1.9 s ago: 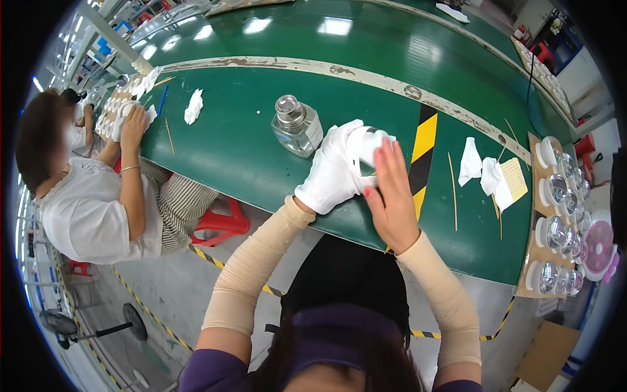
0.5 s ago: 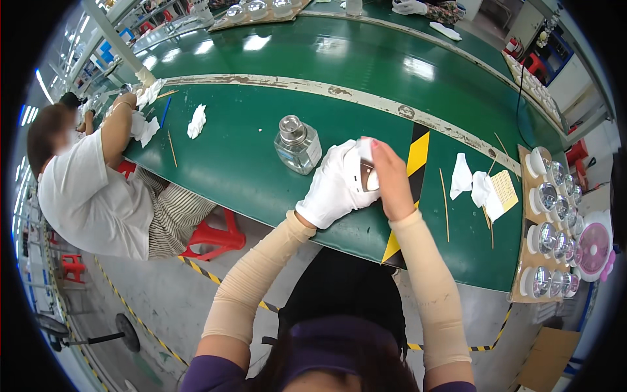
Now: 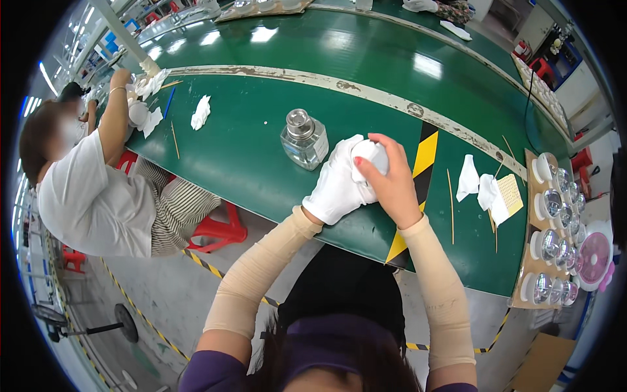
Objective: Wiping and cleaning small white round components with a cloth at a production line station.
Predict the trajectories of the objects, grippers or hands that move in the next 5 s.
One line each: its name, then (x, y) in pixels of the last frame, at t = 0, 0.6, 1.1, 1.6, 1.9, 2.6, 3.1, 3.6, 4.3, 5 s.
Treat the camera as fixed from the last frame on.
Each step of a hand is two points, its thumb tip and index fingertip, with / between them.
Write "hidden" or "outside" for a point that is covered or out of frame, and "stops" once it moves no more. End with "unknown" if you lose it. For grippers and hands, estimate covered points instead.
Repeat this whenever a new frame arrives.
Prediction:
white wiping cloth: (370, 157) (370, 158) (401, 160) (340, 110) (293, 122) (401, 142) (391, 164) (400, 160) (396, 171) (410, 129)
left hand: (383, 183)/(371, 143) (379, 188)/(372, 141) (382, 190)/(377, 148) (390, 181)/(391, 153) (380, 183)/(386, 146) (381, 194)/(369, 138) (379, 197)/(368, 141) (374, 195)/(368, 141) (374, 190)/(369, 141) (378, 194)/(362, 138)
right hand: (361, 163)/(372, 137) (360, 168)/(370, 136) (401, 158)/(391, 160) (334, 105)/(332, 97) (304, 138)/(296, 123) (399, 143)/(397, 136) (392, 157)/(382, 143) (391, 160)/(377, 142) (391, 159)/(382, 147) (398, 125)/(406, 113)

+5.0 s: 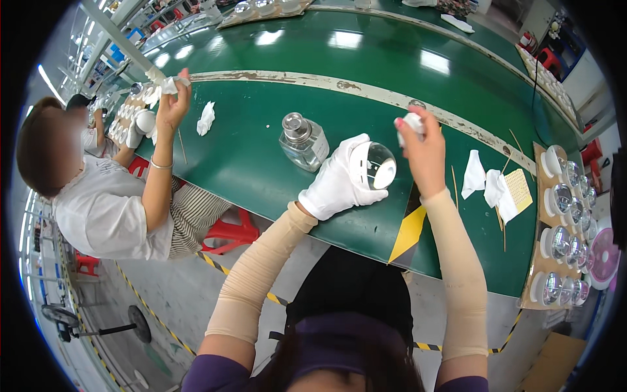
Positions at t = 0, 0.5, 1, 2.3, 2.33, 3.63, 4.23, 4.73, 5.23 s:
white wiping cloth: (410, 126) (382, 170) (389, 143) (422, 145) (414, 148) (369, 162) stops
left hand: (381, 194)/(363, 137) (384, 188)/(368, 139) (393, 188)/(386, 155) (387, 191)/(369, 140) (387, 191)/(368, 140) (384, 186)/(377, 145) (384, 185)/(367, 140) stops
right hand: (397, 123)/(406, 111) (374, 175)/(378, 158) (380, 141)/(367, 133) (418, 135)/(408, 130) (421, 138)/(407, 131) (367, 176)/(366, 148) (363, 176)/(364, 152) (367, 173)/(366, 150) (369, 173)/(368, 150)

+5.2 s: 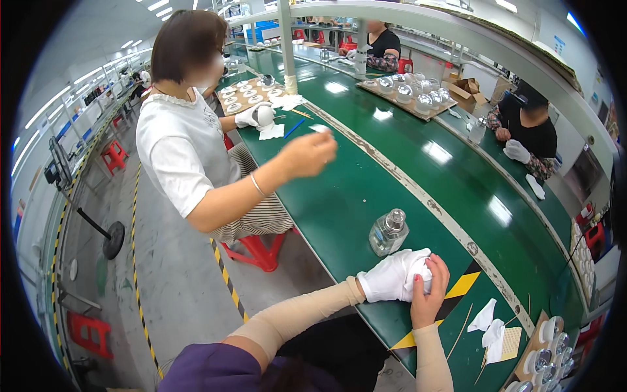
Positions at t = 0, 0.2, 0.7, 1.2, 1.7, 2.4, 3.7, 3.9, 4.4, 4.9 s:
white wiping cloth: (422, 269) (424, 271) (434, 267) (430, 227) (386, 212) (399, 216) (418, 276) (427, 269) (423, 277) (419, 277)
left hand: (421, 293)/(429, 252) (420, 292)/(430, 252) (428, 296)/(432, 257) (425, 294)/(430, 259) (423, 299)/(429, 277) (422, 297)/(426, 266) (417, 298)/(426, 256) (423, 299)/(436, 259) (418, 300)/(424, 254) (417, 300)/(422, 254)
right hand: (416, 278)/(426, 262) (416, 279)/(426, 263) (443, 261)/(435, 253) (430, 231)/(434, 229) (392, 224)/(393, 215) (405, 225)/(404, 219) (412, 284)/(425, 285) (429, 262)/(436, 265) (417, 284)/(427, 278) (416, 285)/(426, 279)

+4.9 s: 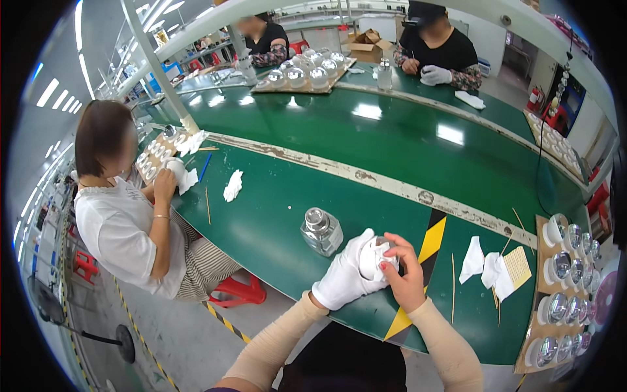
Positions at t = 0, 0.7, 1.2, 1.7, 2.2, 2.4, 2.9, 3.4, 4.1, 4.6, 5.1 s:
white wiping cloth: (378, 258) (383, 254) (377, 252) (385, 248) (383, 249) (378, 255) (378, 250) (378, 247) (403, 229) (389, 248) (375, 249)
right hand: (379, 266)/(386, 256) (382, 262)/(387, 253) (382, 264)/(385, 255) (391, 257)/(390, 242) (387, 259)/(379, 245) (383, 262)/(378, 247) (371, 256)/(372, 233) (364, 258)/(371, 230) (385, 231)/(395, 213) (392, 252)/(388, 244) (375, 255)/(375, 238)

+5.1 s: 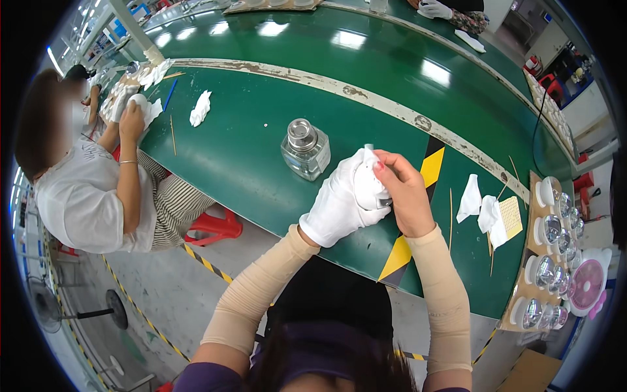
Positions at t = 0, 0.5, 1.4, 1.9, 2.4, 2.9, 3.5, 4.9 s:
white wiping cloth: (369, 174) (383, 159) (377, 175) (377, 174) (376, 161) (370, 161) (381, 156) (391, 168)
right hand: (370, 181)/(369, 161) (383, 166)/(375, 154) (373, 174)/(374, 155) (373, 176)/(375, 156) (372, 172)/(375, 155) (369, 171)/(370, 153) (373, 164)/(373, 149) (388, 176)/(377, 173)

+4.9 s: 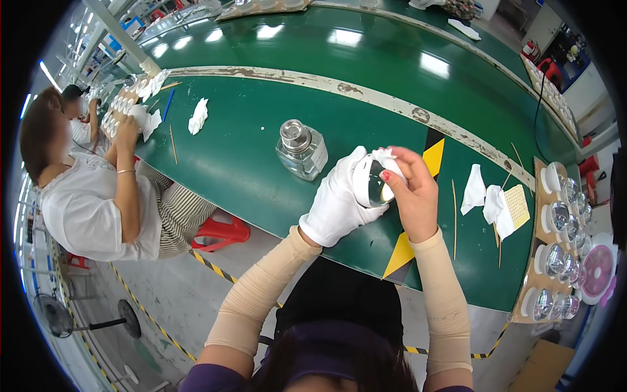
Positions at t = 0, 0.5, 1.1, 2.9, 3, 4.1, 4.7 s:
white wiping cloth: (388, 163) (377, 178) (375, 181) (380, 180) (379, 181) (393, 168) (371, 179)
right hand: (386, 171)/(374, 168) (368, 190)/(376, 170) (368, 193)/(376, 167) (382, 190)/(383, 166) (382, 192)/(383, 167) (399, 164)/(394, 160) (362, 197)/(374, 157)

